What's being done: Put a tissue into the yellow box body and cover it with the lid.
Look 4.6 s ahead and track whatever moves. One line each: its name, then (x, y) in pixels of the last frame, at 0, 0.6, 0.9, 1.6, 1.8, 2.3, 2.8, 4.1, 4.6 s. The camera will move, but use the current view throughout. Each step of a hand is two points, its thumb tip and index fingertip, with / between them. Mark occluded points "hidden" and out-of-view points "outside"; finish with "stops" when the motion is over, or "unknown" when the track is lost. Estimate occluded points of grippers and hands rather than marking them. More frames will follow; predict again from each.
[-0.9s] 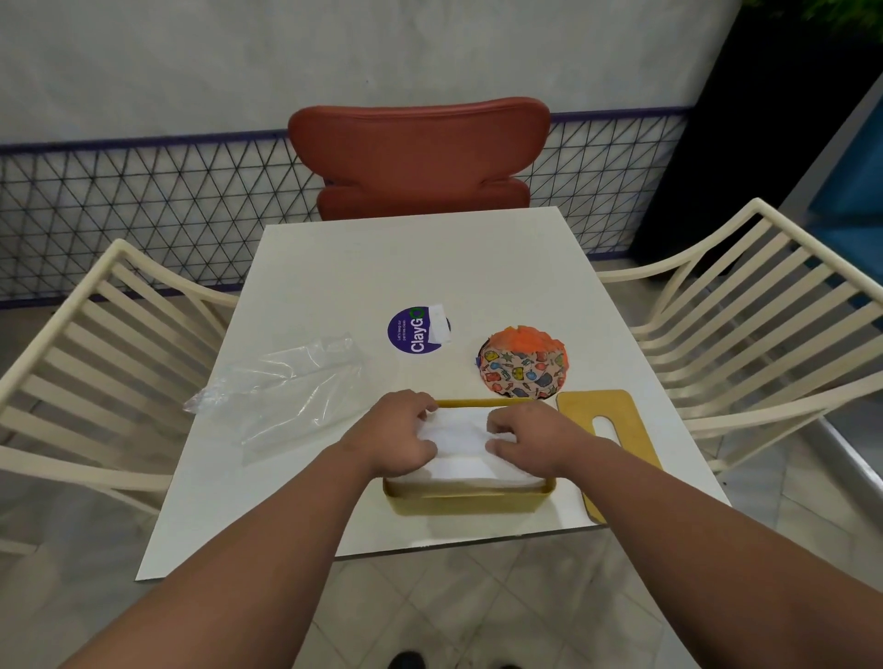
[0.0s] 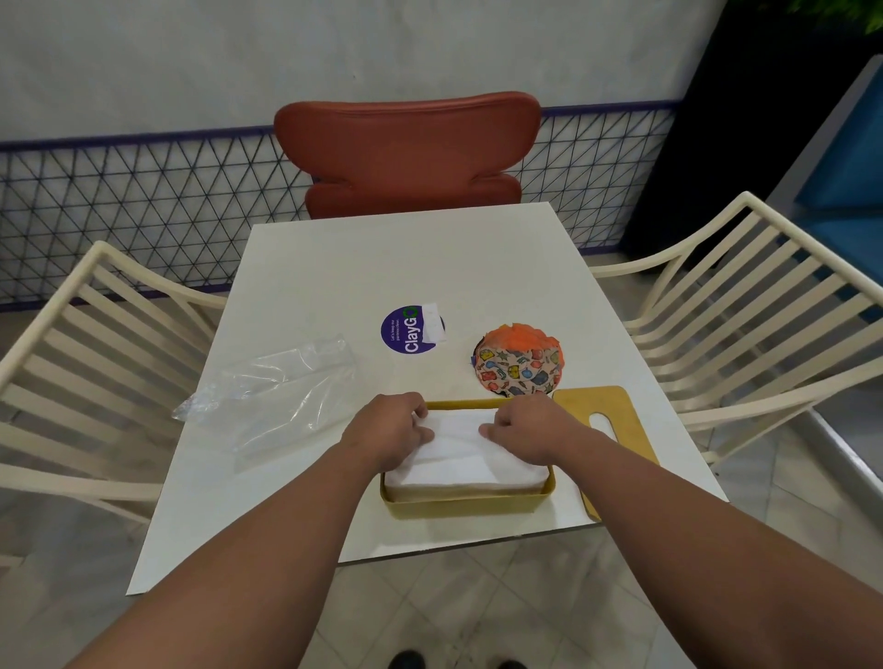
yellow slotted lid: (614, 435) (614, 435) (614, 435) (614, 451) (613, 450) (618, 377) (492, 439) (465, 442) (465, 448)
stack of white tissues: (462, 450) (466, 450) (470, 452) (477, 448) (482, 448) (474, 449) (460, 442) stops
left hand: (431, 426)/(423, 411) (445, 432)/(448, 426) (466, 432)/(464, 410) (485, 495)/(474, 426) (487, 491)/(474, 428) (475, 486)/(466, 421) (404, 480)/(410, 420) (400, 396)/(394, 388) (419, 417)/(392, 393)
right hand: (483, 421)/(511, 444) (505, 426)/(504, 423) (499, 399)/(512, 403) (618, 452)/(652, 444) (627, 450)/(651, 445) (625, 380)/(642, 360) (503, 429)/(493, 396) (482, 420)/(468, 386) (482, 425)/(468, 390)

